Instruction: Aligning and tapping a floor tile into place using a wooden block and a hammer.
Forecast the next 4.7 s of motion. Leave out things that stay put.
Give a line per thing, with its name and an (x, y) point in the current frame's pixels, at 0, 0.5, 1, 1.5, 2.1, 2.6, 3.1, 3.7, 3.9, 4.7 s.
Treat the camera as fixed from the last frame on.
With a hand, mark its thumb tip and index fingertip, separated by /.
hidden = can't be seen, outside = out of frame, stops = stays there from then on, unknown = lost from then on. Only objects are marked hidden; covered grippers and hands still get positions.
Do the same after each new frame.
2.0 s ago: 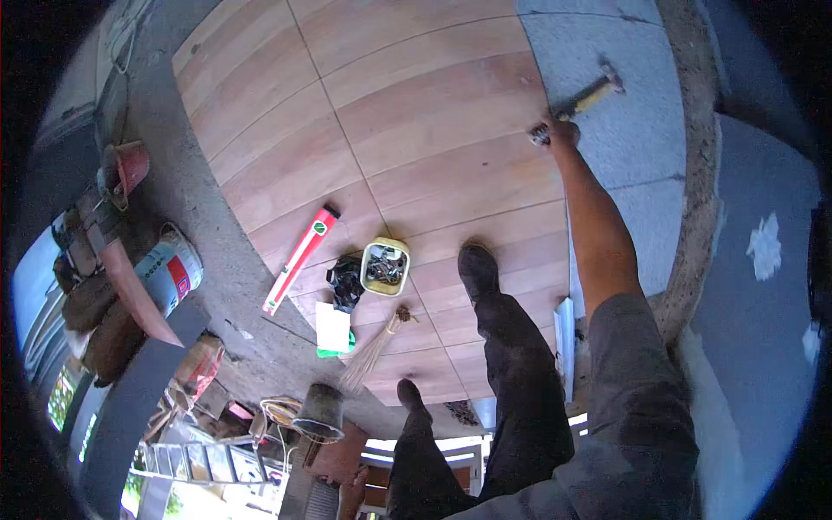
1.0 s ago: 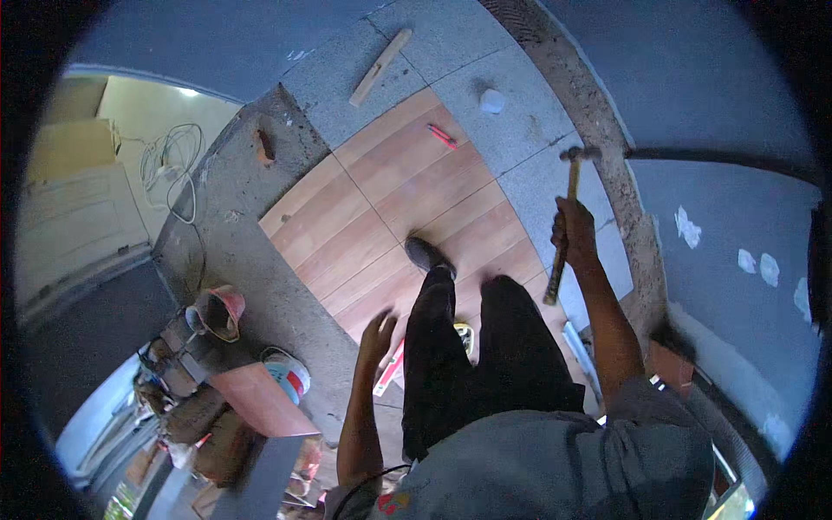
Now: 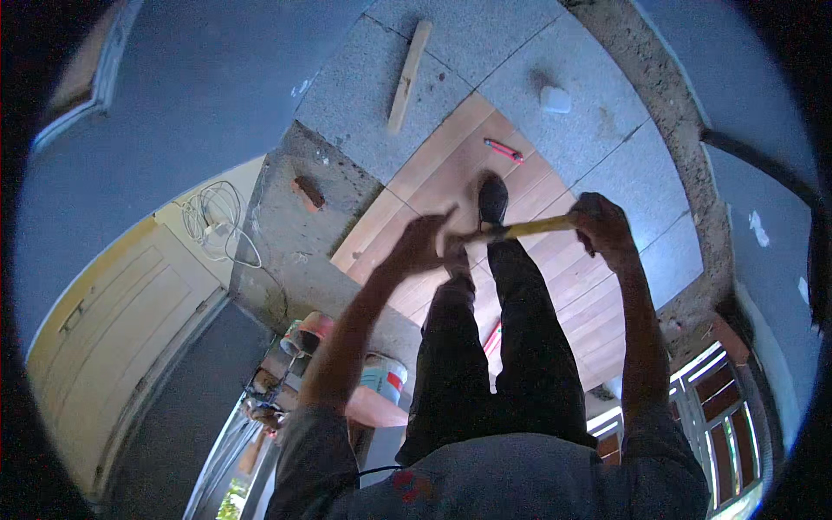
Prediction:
yellow-handled hammer: (539, 226) (552, 312) (422, 396) (413, 380) (456, 399) (488, 392) (529, 429) (589, 463) (602, 462) (626, 455)
long wooden block: (410, 75) (398, 65) (399, 100) (550, 214) (637, 301) (667, 343) (656, 359) (643, 379) (643, 389) (635, 405)
left hand: (462, 262)/(453, 207) (399, 111)/(380, 105) (351, 144)/(336, 122) (485, 230)/(490, 201) (622, 306)/(631, 289) (667, 341)/(674, 331) (653, 368)/(660, 359) (638, 385)/(645, 378) (638, 395)/(644, 388) (628, 404)/(634, 401)
right hand: (573, 213)/(575, 219) (560, 321)/(565, 317) (421, 395)/(426, 392) (417, 377)/(413, 379) (464, 402)/(457, 400) (504, 384)/(495, 381) (531, 433)/(525, 432) (589, 466)/(585, 466) (600, 467)/(597, 466) (623, 459)/(625, 457)

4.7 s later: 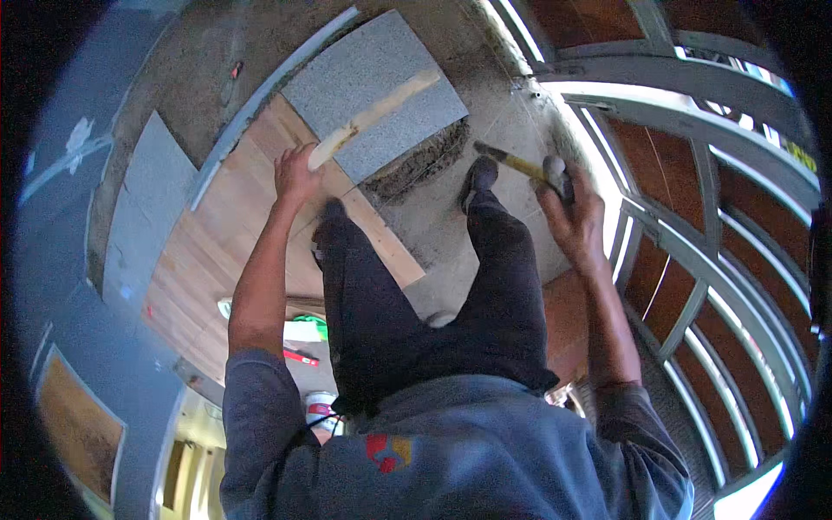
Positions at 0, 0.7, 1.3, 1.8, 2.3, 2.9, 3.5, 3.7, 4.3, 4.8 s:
yellow-handled hammer: (523, 166) (414, 67) (394, 74) (383, 74) (384, 74) (387, 69) (380, 69) (384, 67) (387, 66) (397, 60)
long wooden block: (370, 114) (376, 75) (377, 76) (372, 81) stops
left hand: (319, 168)/(315, 149) (347, 107)/(339, 92) (346, 108)/(337, 92) (377, 88)/(365, 77) stops
right hand: (542, 189)/(554, 167) (421, 47)/(430, 41) (392, 53)/(391, 40) (379, 63)/(381, 52) (382, 63)/(385, 56) (378, 51)/(374, 45) (378, 40)/(375, 24) (375, 55)/(374, 48) (369, 48)/(370, 38) (398, 40)/(400, 26)

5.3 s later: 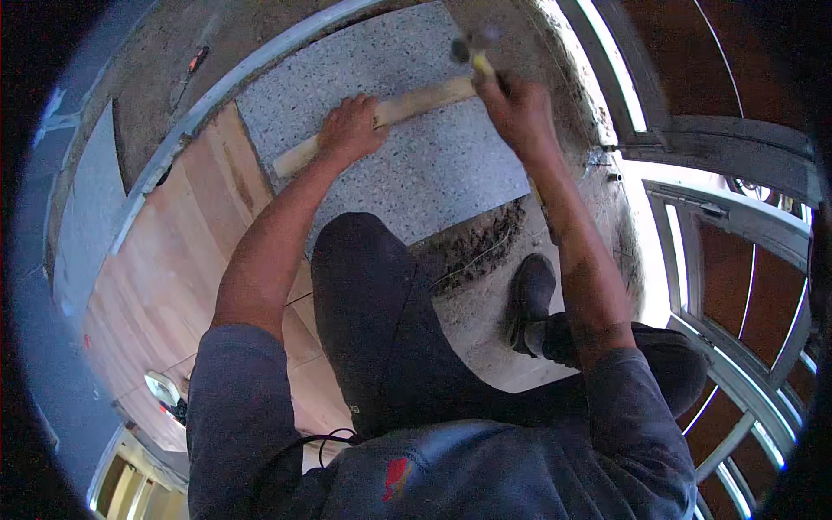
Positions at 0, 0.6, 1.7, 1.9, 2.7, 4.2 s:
yellow-handled hammer: (504, 110) (450, 125) (444, 124) (446, 110) (445, 114) (460, 111)
right hand: (473, 78)/(491, 74) (438, 122)/(445, 99) (431, 120)/(440, 97) (433, 111)/(440, 91) (430, 113)/(436, 95) (448, 113)/(458, 86)

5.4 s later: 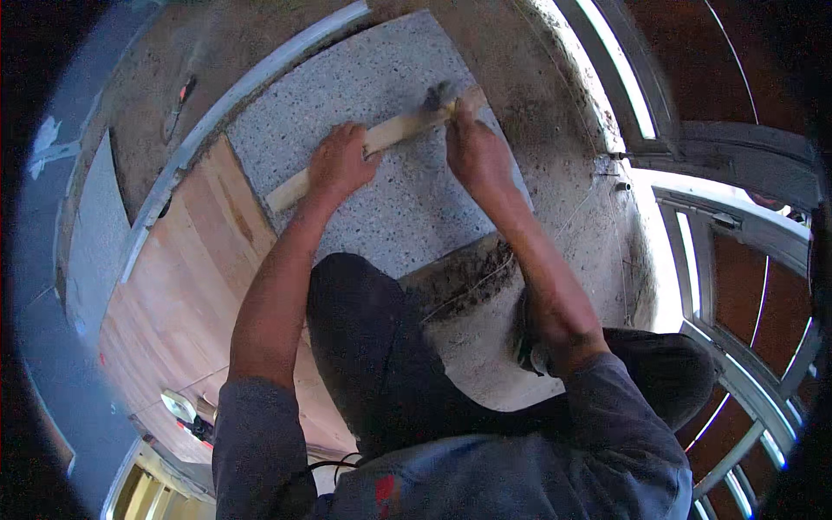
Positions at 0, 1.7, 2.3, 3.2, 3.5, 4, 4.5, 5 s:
yellow-handled hammer: (464, 130) (447, 134) (432, 141) (420, 143) (443, 129) (461, 129) (559, 125) (554, 146)
long wooden block: (374, 139) (369, 144) (370, 144) (369, 144) (369, 142) (372, 142) (349, 140) (227, 302)
left hand: (378, 152)/(361, 133) (379, 153)/(365, 127) (378, 151)/(361, 128) (379, 155)/(363, 131) (379, 152)/(361, 128) (379, 152)/(361, 131) (372, 145)/(346, 130) (233, 284)/(221, 293)
right hand: (451, 130)/(458, 106) (433, 133)/(435, 108) (419, 143)/(421, 118) (407, 146)/(412, 120) (429, 131)/(435, 104) (445, 128)/(453, 106) (548, 119)/(554, 107) (544, 141)/(548, 129)

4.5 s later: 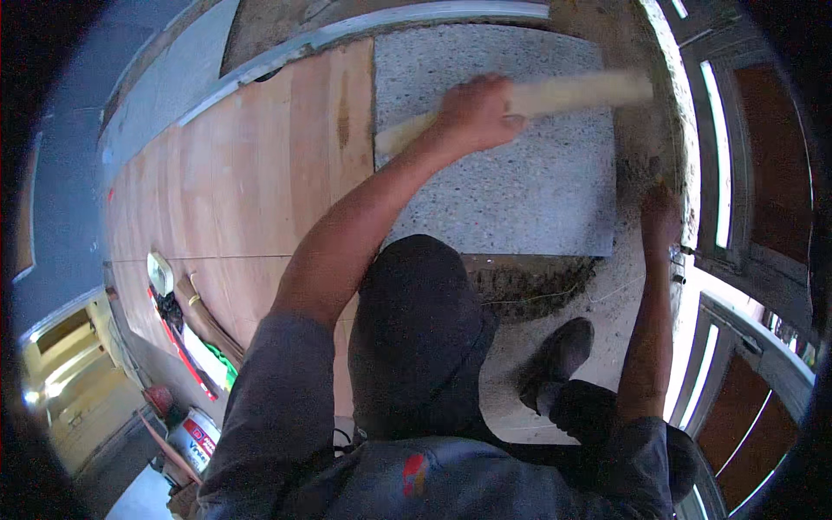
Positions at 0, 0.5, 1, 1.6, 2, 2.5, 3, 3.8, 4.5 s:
yellow-handled hammer: (657, 198) (640, 216) (628, 240) (627, 245) (633, 246) (638, 243) (640, 239) (672, 199) (639, 209)
long wooden block: (514, 101) (288, 185) (288, 203) (288, 203) (288, 203) (288, 203) (288, 203) (288, 203) (295, 175)
left hand: (514, 123)/(496, 97) (296, 178)/(273, 183) (381, 58)/(374, 45) (384, 62)/(376, 44) (376, 214)/(365, 172) (382, 249)/(374, 201) (383, 250)/(376, 201) (322, 205)/(287, 183) (316, 209)/(301, 189)
right hand: (651, 188)/(659, 181) (635, 207)/(641, 199) (627, 194)/(629, 199) (618, 187)/(626, 184) (622, 179)/(624, 171) (623, 184)/(632, 177) (643, 197)/(652, 192) (661, 183)/(670, 193) (623, 167)/(629, 168)

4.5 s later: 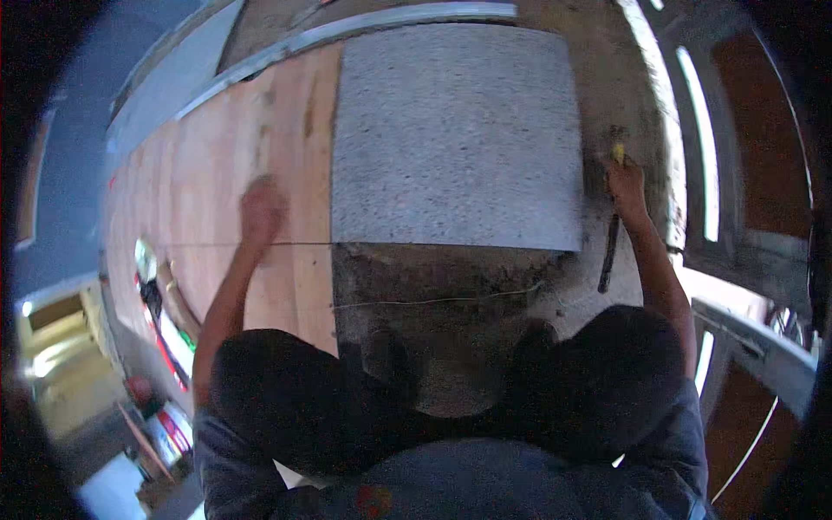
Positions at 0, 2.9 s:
yellow-handled hammer: (616, 205) (335, 196)
long wooden block: (260, 162) (387, 185)
left hand: (284, 201)/(273, 182) (418, 183)/(396, 163)
right hand: (597, 161)/(605, 165) (374, 51)/outside

